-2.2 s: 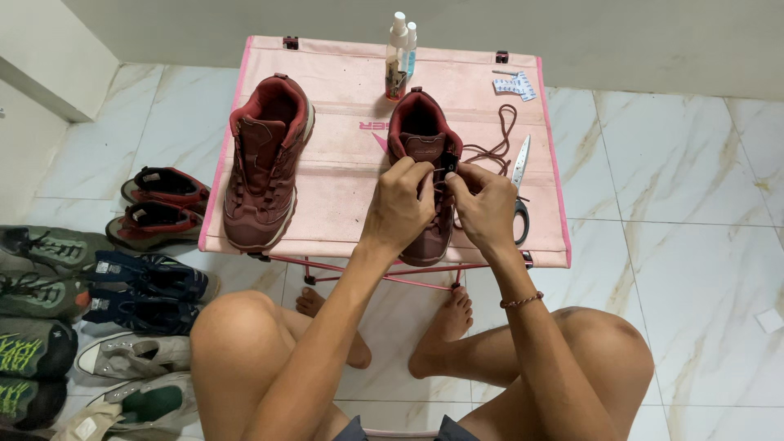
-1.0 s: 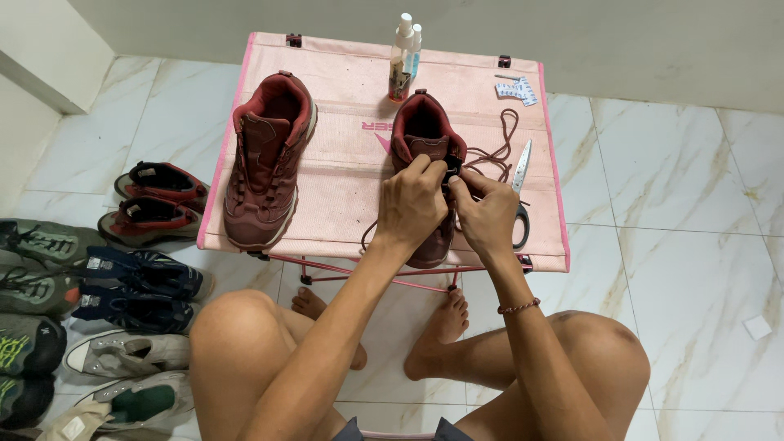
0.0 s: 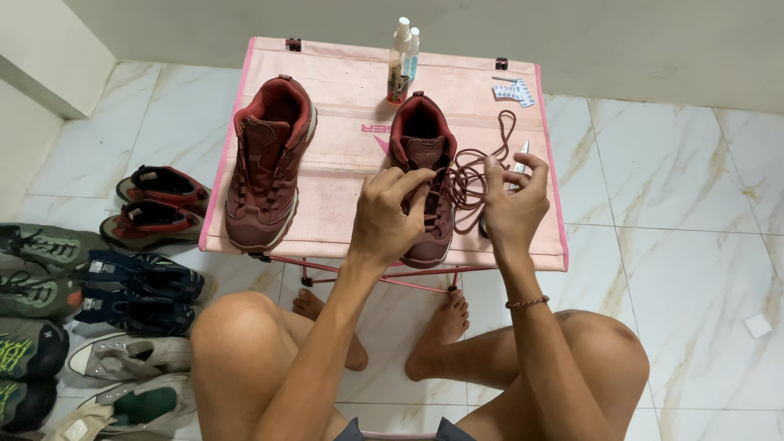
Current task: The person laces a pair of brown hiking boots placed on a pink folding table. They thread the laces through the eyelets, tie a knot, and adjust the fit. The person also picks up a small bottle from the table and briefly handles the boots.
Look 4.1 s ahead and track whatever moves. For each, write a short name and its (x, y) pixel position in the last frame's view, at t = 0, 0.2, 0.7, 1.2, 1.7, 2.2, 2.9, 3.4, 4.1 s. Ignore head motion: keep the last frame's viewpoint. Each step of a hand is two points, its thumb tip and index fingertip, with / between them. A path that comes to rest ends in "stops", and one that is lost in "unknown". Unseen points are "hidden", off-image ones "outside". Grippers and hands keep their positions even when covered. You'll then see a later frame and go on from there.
left hand: (425, 188)/(436, 174) (427, 193)/(438, 176) (421, 186)/(437, 168) (429, 189)/(440, 166) (426, 192)/(435, 173) (430, 151)/(440, 125) (430, 143)/(434, 140) (427, 200)/(417, 178) (419, 197)/(411, 182)
right hand: (490, 158)/(515, 157) (450, 168)/(450, 178) (522, 151)/(513, 161) (493, 156)/(488, 157) (452, 165)/(449, 174) (468, 158)/(460, 158) (480, 150)/(470, 161) (454, 161)/(457, 161) (478, 177)/(479, 200)

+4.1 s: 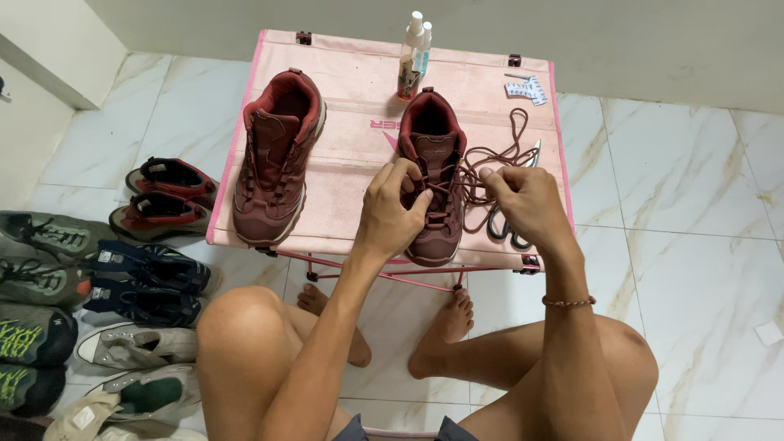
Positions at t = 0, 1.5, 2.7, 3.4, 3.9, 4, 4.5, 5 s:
maroon shoelace: (456, 184) (467, 186) (457, 197) (454, 181) (446, 183) (447, 182) (440, 186) (432, 186)
left hand: (428, 194)/(419, 178) (477, 210)/(492, 210) (464, 210)/(454, 210) (431, 157)/(433, 137) (430, 154)/(435, 146) (428, 154)/(433, 148) (427, 148)/(432, 145) (417, 186)/(425, 175)
right hand: (487, 175)/(488, 198) (511, 179)/(504, 168) (455, 228)/(448, 213) (462, 182)/(459, 175) (456, 183)/(451, 178) (460, 184)/(456, 176) (447, 186)/(443, 181) (441, 186)/(438, 175)

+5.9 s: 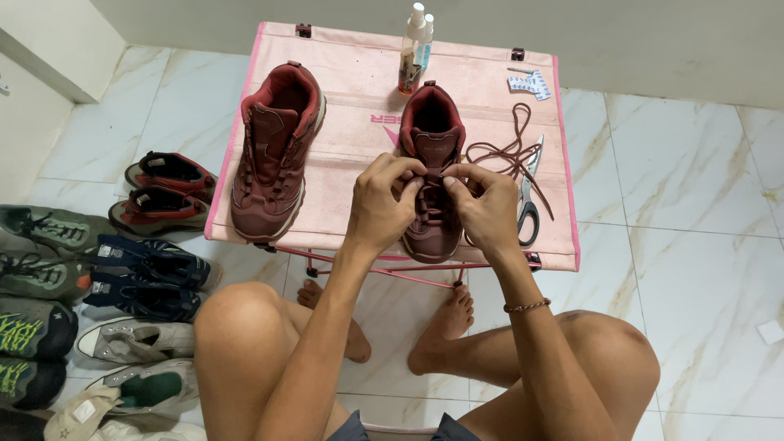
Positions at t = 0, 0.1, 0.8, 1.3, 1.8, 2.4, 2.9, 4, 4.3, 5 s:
left hand: (419, 182)/(425, 172) (420, 180)/(425, 173) (426, 177)/(424, 170) (420, 167)/(418, 172) (417, 172)/(422, 173) (356, 149)/(364, 148) (417, 172)/(414, 175) (407, 163)/(405, 167) (405, 164)/(402, 167) (371, 152)/(370, 156)
right hand: (448, 182)/(444, 174) (446, 182)/(440, 174) (433, 177)/(435, 168) (438, 176)/(439, 167) (435, 178)/(430, 172) (455, 176)/(454, 170) (462, 169)/(459, 166) (448, 185)/(447, 170) (444, 176)/(442, 170) (449, 182)/(450, 166)

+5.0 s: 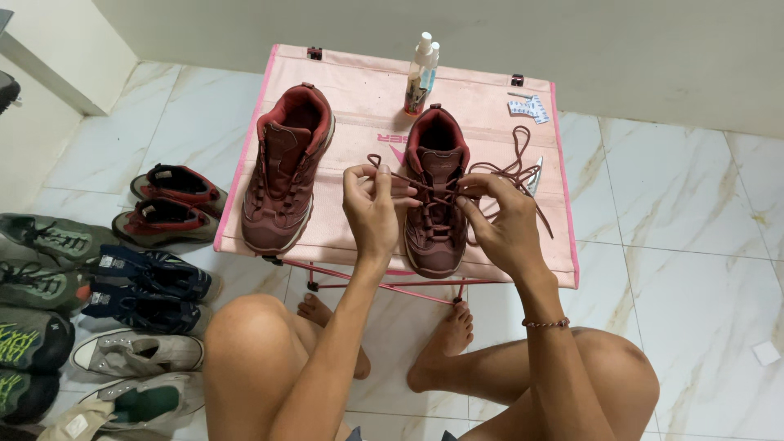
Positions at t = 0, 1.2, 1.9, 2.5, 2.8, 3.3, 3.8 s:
left hand: (381, 169)/(379, 173) (422, 174)/(421, 204) (426, 179)/(421, 192) (433, 184)/(422, 183) (416, 170)/(408, 180) (422, 179)/(412, 183) (429, 179)/(419, 189)
right hand: (455, 199)/(456, 185) (466, 187)/(463, 176) (466, 188)/(460, 177) (465, 197)/(463, 181) (450, 203)/(457, 184) (456, 164)/(451, 153) (470, 166)/(467, 161)

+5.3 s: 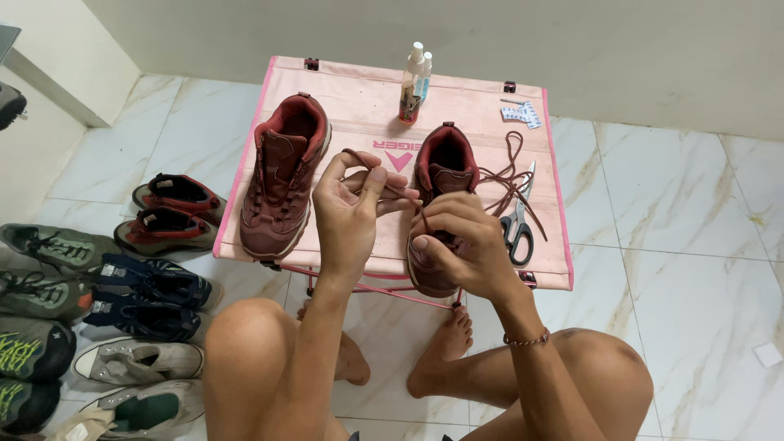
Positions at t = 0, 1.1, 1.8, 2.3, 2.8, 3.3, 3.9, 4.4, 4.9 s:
maroon shoelace: (402, 194) (400, 228) (458, 220) (440, 209) (426, 207) (422, 205) (419, 197) (427, 205) (409, 194)
left hand: (380, 167)/(377, 166) (334, 160)/(318, 155) (470, 241)/(441, 198) (436, 196)/(428, 200) (416, 201)/(421, 199) (412, 200)/(419, 198) (382, 186)/(394, 188) (416, 184)/(418, 218) (345, 176)/(348, 182)
right hand: (413, 237)/(415, 236) (543, 173)/(524, 187) (467, 205)/(463, 197) (446, 203)/(449, 196) (434, 201)/(430, 200) (429, 200)/(425, 202) (440, 199)/(432, 192) (460, 187)/(446, 176) (442, 210)/(444, 177)

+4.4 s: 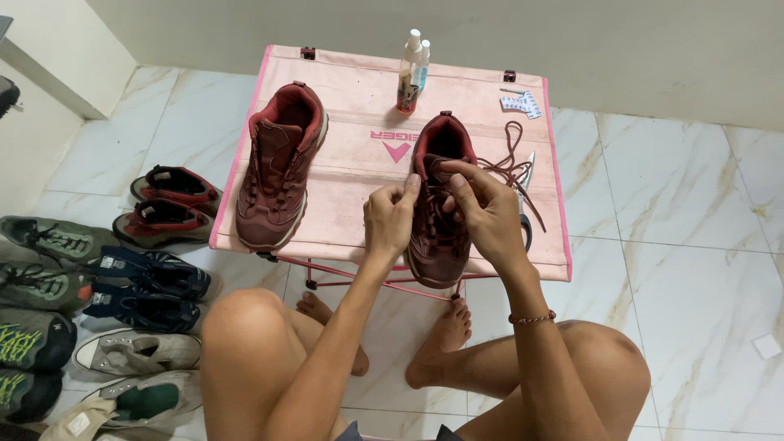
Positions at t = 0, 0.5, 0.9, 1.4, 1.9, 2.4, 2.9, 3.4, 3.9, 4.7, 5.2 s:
maroon shoelace: (424, 196) (406, 185) (422, 192) (421, 194) (419, 193) (414, 194) (441, 203) (443, 201) (438, 201) (447, 202) (441, 200)
left hand: (412, 174)/(415, 209) (341, 166)/(344, 172) (423, 184)/(416, 191) (417, 183)/(411, 191) (401, 173)/(398, 196) (396, 172)/(399, 187) (426, 185)/(423, 187) (420, 180)/(419, 186) (412, 173)/(412, 179) (445, 201)/(422, 186) (423, 183)/(418, 184)
right hand: (456, 177)/(442, 166) (438, 201)/(440, 167) (430, 215)/(430, 174) (429, 206)/(429, 171) (440, 205)/(436, 183) (438, 191)/(438, 180) (466, 185)/(469, 201) (473, 185)/(469, 194) (481, 182)/(486, 190) (489, 181)/(490, 179) (485, 191)/(488, 187)

